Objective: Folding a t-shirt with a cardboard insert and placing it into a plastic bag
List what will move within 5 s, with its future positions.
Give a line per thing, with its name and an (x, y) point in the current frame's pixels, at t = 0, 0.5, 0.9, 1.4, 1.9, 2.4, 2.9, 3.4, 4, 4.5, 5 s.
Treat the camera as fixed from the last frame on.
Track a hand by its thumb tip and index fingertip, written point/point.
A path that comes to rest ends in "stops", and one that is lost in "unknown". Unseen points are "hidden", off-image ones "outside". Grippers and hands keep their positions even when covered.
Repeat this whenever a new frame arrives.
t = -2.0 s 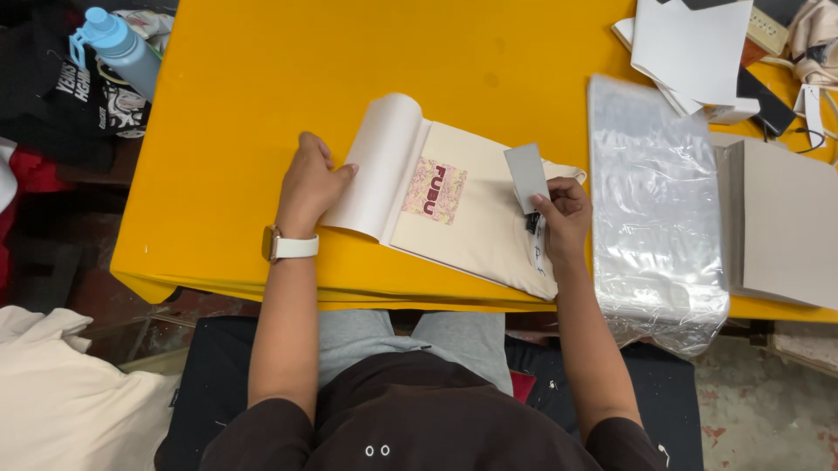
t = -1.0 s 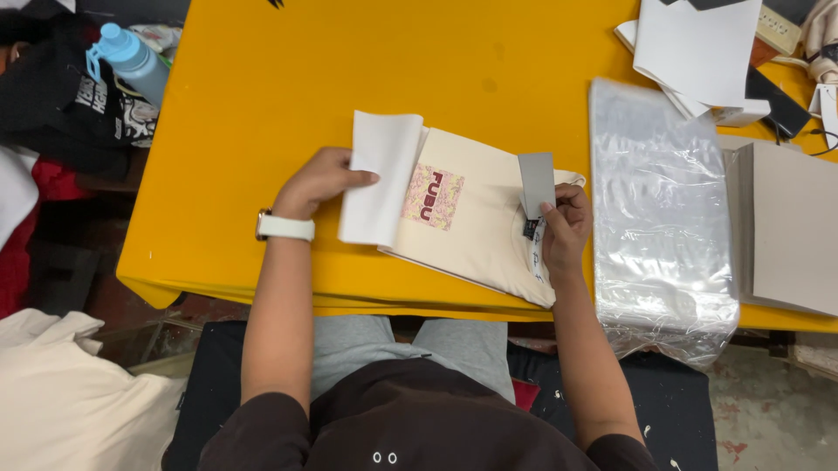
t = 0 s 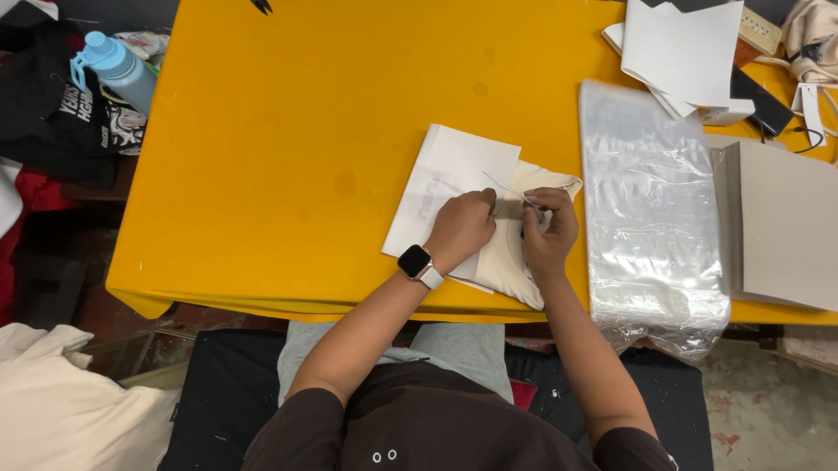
white wrapping paper sheet: (445, 194) (449, 201) (449, 201) (449, 201) (449, 201) (449, 201) (449, 201) (449, 201) (449, 201) (442, 211) (441, 214)
garment hang tag: (508, 195) (457, 202) stops
clear plastic bag: hidden hidden hidden hidden hidden (636, 215) (530, 87) (334, 76) (329, 83) (320, 61) (371, 71)
left hand: (487, 214)/(487, 209) (489, 256)/(490, 240) (448, 180)/(461, 167) (437, 166)/(437, 130) (455, 219)/(439, 181) (622, 118)/(624, 117) (444, 57)/(450, 51) (377, 92)/(367, 78) (377, 187)/(388, 159) (383, 148)/(380, 137) (416, 163)/(438, 148)
right hand: (527, 200)/(530, 201) (487, 212)/(485, 213) (459, 240)/(480, 212) (460, 241)/(476, 201) (458, 251)/(460, 193) (485, 231)/(486, 216) (466, 240)/(464, 193) (455, 244)/(456, 196) (448, 173)/(466, 176) (446, 183)/(465, 119) (445, 179)/(459, 105)

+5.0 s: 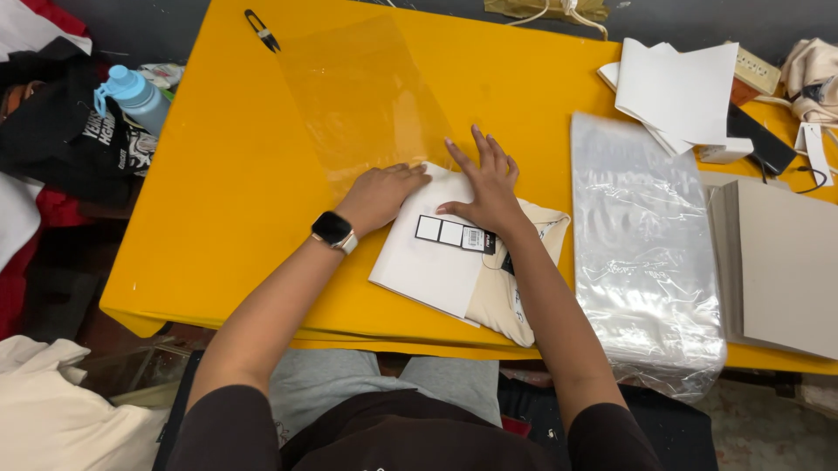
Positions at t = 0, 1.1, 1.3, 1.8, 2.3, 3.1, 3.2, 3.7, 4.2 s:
folded cream t-shirt: (474, 255) (473, 251) (473, 251) (473, 242) (489, 244) (411, 207) (398, 202) (389, 186) (399, 243)
white wrapping paper sheet: (431, 245) (436, 241) (435, 243) (438, 224) (462, 219) (382, 171) (371, 168) (361, 160) (381, 267)
garment hang tag: (454, 234) (454, 234) (454, 234) (454, 234) (474, 230) (393, 178) (381, 176) (367, 163) (386, 251)
clear plastic bag: (364, 107) (335, 170) (328, 178) (370, 196) (402, 197) (385, 210) (385, 212) (412, 210) (411, 225)
left hand: (406, 194)/(428, 180) (372, 298)/(381, 294) (391, 304)/(398, 303) (465, 306)/(465, 311) (484, 315)/(513, 268) (436, 335)/(484, 320) (447, 350)/(481, 341) (310, 189)/(293, 160) (352, 177)/(338, 173)
right hand: (434, 210)/(448, 140) (436, 211)/(433, 194) (439, 207)/(434, 195) (495, 197)/(486, 192) (556, 278)/(575, 296) (465, 274)/(465, 254) (454, 263)/(451, 242) (573, 275)/(541, 252) (520, 244)/(507, 238)

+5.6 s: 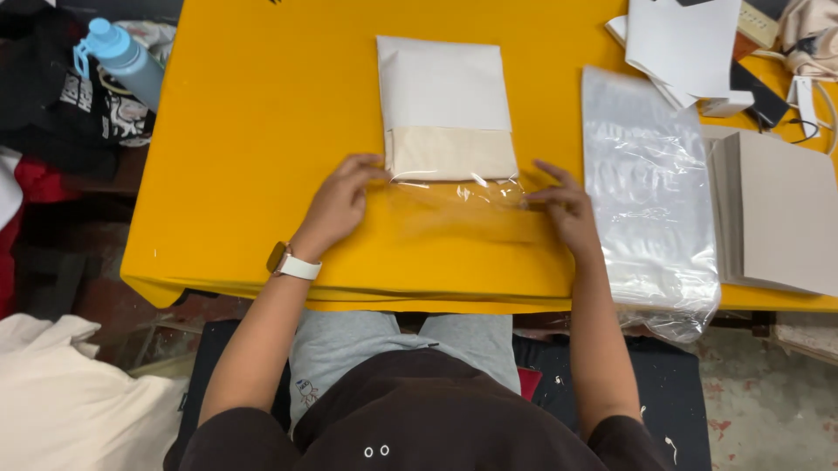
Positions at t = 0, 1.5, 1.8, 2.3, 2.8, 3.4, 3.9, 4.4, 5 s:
folded cream t-shirt: (446, 114) (446, 114) (446, 114) (446, 114) (442, 126) (422, 125) (420, 125) (419, 139) (419, 139)
white wrapping paper sheet: (444, 85) (444, 85) (444, 85) (444, 85) (435, 97) (428, 105) stops
clear plastic bag: (452, 141) (438, 152) (437, 155) (438, 154) (432, 159) (423, 154) (425, 157) (428, 152) (424, 178)
left hand: (363, 188)/(387, 172) (433, 219)/(429, 222) (436, 215)/(433, 223) (437, 215)/(434, 220) (445, 224)/(442, 227) (392, 188)/(381, 172) (393, 186)/(381, 176) (391, 170)/(390, 148) (416, 211)/(416, 164)
right hand: (539, 198)/(526, 196) (452, 282)/(452, 280) (453, 286)/(454, 285) (454, 270)/(447, 260) (408, 192)/(418, 177) (401, 196)/(405, 193) (402, 199)/(406, 195) (399, 202)/(392, 168) (380, 311)/(381, 302)

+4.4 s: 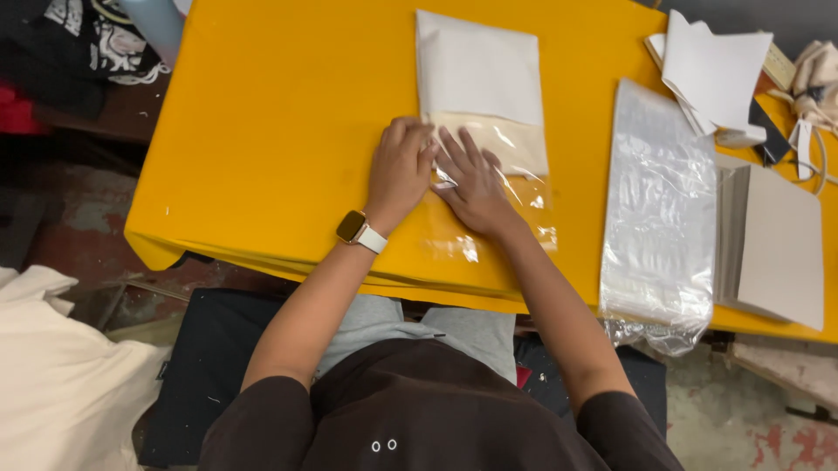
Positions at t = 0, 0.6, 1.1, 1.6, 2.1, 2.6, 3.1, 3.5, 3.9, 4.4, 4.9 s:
folded cream t-shirt: (481, 102) (481, 102) (481, 102) (481, 102) (481, 102) (490, 128) (482, 171) (485, 172) (480, 170) (479, 168) (470, 161)
white wrapping paper sheet: (479, 69) (479, 69) (479, 69) (479, 69) (479, 69) (481, 87) (470, 133) (476, 137) (473, 137) (474, 138) (469, 134)
clear plastic bag: (484, 139) (476, 165) (476, 165) (476, 165) (476, 165) (484, 166) (481, 199) (484, 179) (480, 172) (478, 170) (469, 163)
thin adhesive backing strip: hidden hidden hidden (478, 256) (595, 408) (580, 402) (564, 395) (550, 389) stops
left hand: (435, 151)/(436, 128) (452, 197)/(458, 149) (436, 213)/(448, 166) (446, 197)/(458, 149) (443, 195)/(459, 148) (437, 240)/(446, 188) (419, 281)/(441, 251) (417, 204)/(423, 210) (406, 194)/(409, 197) (409, 186)/(411, 190) (404, 180)/(401, 180)
right hand: (435, 185)/(432, 149) (408, 295)/(408, 287) (413, 293)/(404, 293) (413, 251)/(409, 250) (626, 440)/(633, 452) (544, 225)/(527, 199) (538, 278)/(523, 260) (559, 207)/(539, 216) (552, 200)/(538, 210) (552, 196)/(537, 208) (533, 188)/(524, 204)

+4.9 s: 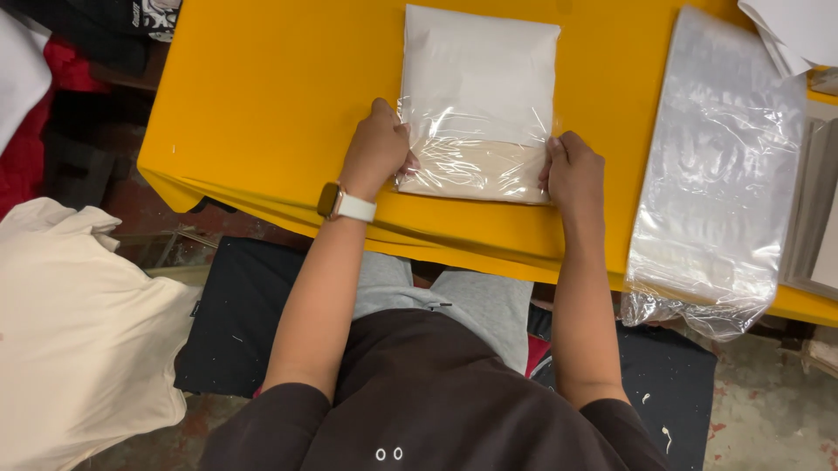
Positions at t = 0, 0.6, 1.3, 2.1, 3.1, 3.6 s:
folded cream t-shirt: (478, 107) (459, 120) stops
white wrapping paper sheet: (479, 77) (463, 87) stops
clear plastic bag: (478, 110) (470, 118) (457, 122) stops
left hand: (407, 129)/(404, 130) (487, 152)/(480, 94) (480, 167)/(475, 79) (460, 71)/(430, 13) (445, 165)/(434, 117) (456, 88)/(440, 33)
right hand: (555, 142)/(543, 161) (541, 169)/(540, 178) (475, 106)/(475, 60) (497, 79)/(512, 40) (576, 139)/(576, 134) (478, 93)/(487, 48)

